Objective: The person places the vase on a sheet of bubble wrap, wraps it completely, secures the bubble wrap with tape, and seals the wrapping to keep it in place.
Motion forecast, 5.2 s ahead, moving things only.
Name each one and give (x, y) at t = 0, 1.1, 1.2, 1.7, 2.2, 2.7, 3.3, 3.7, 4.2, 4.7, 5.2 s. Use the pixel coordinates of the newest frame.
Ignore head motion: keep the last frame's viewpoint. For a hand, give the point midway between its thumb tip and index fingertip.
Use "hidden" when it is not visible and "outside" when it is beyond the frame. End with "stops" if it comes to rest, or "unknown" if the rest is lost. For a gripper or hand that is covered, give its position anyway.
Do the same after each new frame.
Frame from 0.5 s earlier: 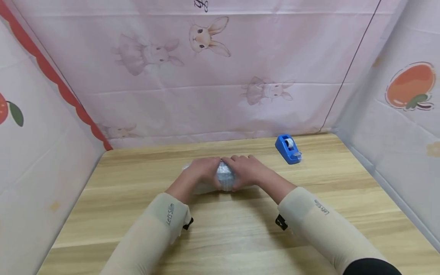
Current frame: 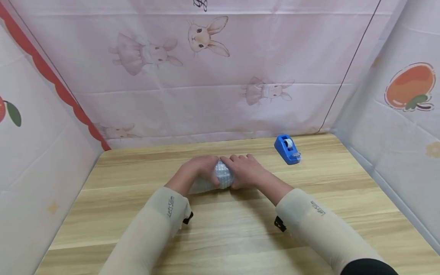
left hand: (216, 176) (217, 169) (217, 169) (217, 171) (217, 172) (222, 168) (223, 166) (222, 161) (225, 161) (229, 164) (227, 165)
right hand: (223, 171) (223, 168) (223, 166) (220, 170) (220, 171) (222, 169) (222, 170) (222, 171) (223, 170) (226, 165) (280, 143)

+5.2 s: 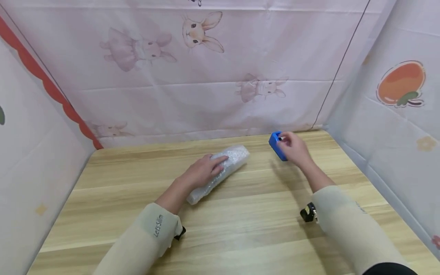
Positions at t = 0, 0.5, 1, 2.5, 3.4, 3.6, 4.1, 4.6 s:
piece of clear tape: hidden (294, 152) (290, 154) (228, 160) (221, 161) (220, 160) hidden hidden
left hand: (223, 162) (222, 159) (221, 159) (222, 161) (216, 153) (215, 153) (216, 154) (212, 152)
right hand: (275, 140) (293, 152) (289, 152) (226, 163) (225, 165) stops

